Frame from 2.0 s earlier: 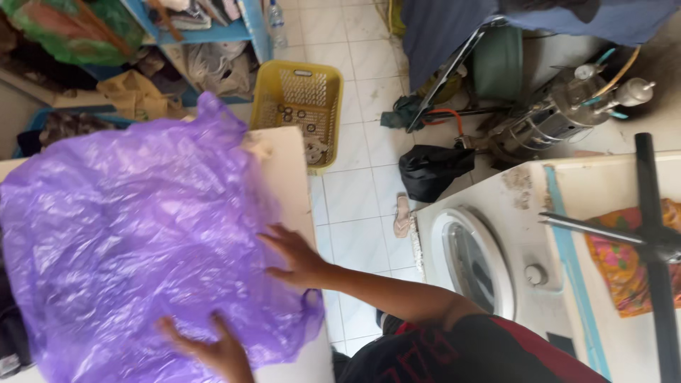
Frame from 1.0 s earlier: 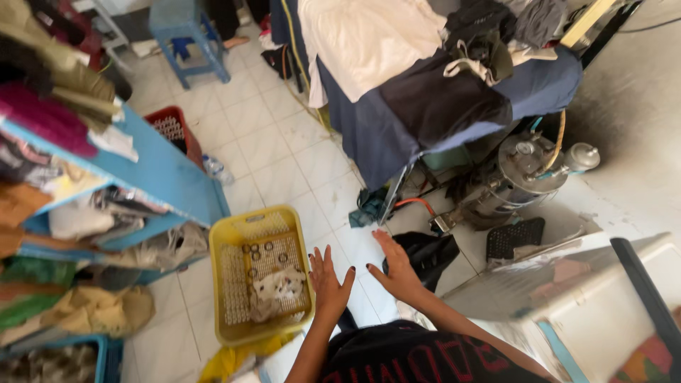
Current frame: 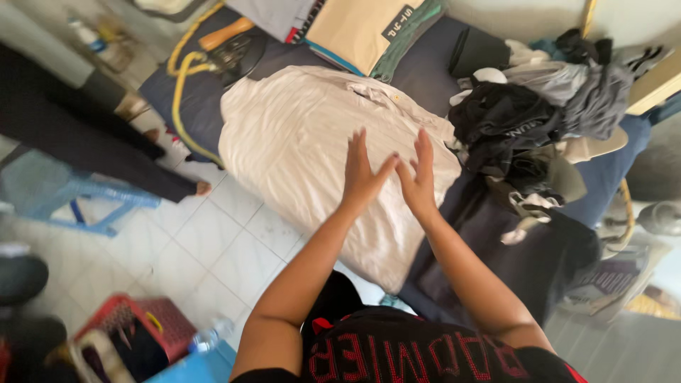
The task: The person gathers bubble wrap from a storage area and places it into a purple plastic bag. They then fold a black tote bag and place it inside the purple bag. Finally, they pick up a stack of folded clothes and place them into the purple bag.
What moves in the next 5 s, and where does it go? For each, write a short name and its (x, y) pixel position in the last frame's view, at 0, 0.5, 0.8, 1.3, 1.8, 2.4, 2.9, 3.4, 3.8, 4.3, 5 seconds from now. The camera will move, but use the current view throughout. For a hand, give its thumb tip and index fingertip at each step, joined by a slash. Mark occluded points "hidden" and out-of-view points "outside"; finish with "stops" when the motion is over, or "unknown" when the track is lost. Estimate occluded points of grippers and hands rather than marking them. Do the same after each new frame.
stack of folded clothes with beige T-shirt on top: (370, 23) outside (381, 4) outside (400, 59) outside outside outside outside outside outside
left hand: (394, 163)/(359, 136) (324, 55)/(322, 59) (316, 55)/(332, 62) (322, 31)/(344, 31) (358, 44)/(389, 62) outside outside outside outside outside outside
right hand: (396, 164)/(424, 134) (382, 58)/(417, 73) (404, 52)/(404, 74) (421, 45)/(413, 55) (440, 111)/(437, 114) outside outside outside outside outside outside

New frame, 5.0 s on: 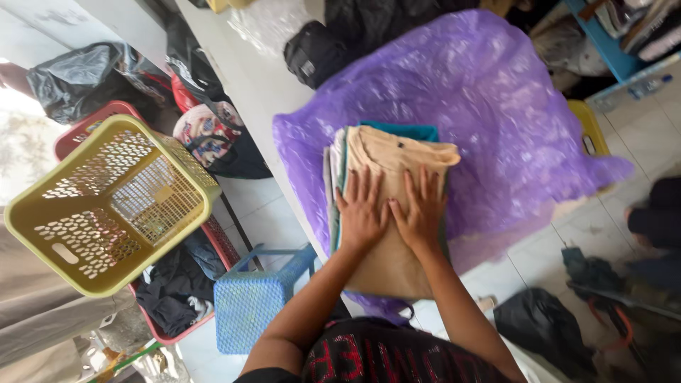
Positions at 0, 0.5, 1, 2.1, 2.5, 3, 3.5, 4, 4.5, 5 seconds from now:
stack of folded clothes with beige T-shirt on top: (392, 211) (387, 186) stops
clear plastic sheet: hidden hidden hidden (538, 306) (531, 317) (492, 224) (541, 284) (560, 328) (459, 309) (425, 303)
crumpled bunch of clear plastic wrap: (268, 24) (268, 24) (273, 43) (256, 167) (261, 63) (272, 48) stops
left hand: (392, 200)/(380, 166) (356, 141)/(340, 109) (268, 57)/(269, 60) (238, 188)/(226, 186) (276, 74)/(274, 68) (321, 67)/(292, 34) (428, 174)/(433, 174) (425, 247)/(439, 235) (329, 239)/(336, 224) (333, 264)/(313, 250)
right hand: (390, 198)/(408, 168) (401, 184)/(422, 157) (325, 108)/(332, 76) (617, 359)/(604, 349) (619, 321)/(603, 302) (542, 244)/(553, 231) (628, 303)/(629, 299) outside (613, 353)/(605, 350) (518, 310)/(522, 303)

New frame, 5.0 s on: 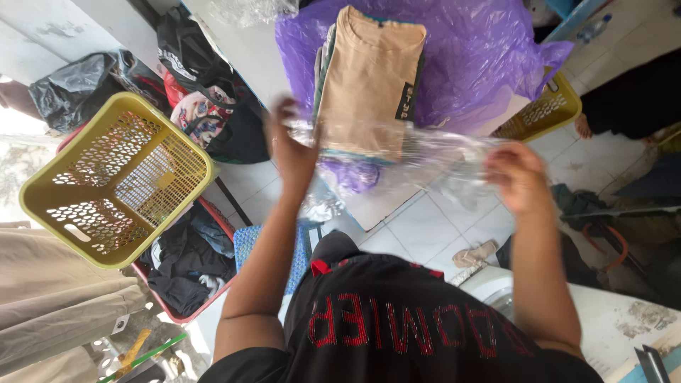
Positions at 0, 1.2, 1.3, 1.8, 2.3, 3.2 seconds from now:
clear plastic sheet: (410, 160) (325, 257) (325, 253) (305, 223) (283, 191) (336, 218)
left hand: (325, 130)/(305, 113) (299, 289)/(291, 290) (307, 285)/(294, 284) (308, 231)/(271, 217) (273, 161)/(273, 161) (296, 196)/(299, 200)
right hand: (492, 161)/(495, 154) (351, 213)/(349, 207) (349, 213)/(347, 208) (319, 195)/(317, 191) (308, 180)/(305, 166) (389, 211)/(387, 208)

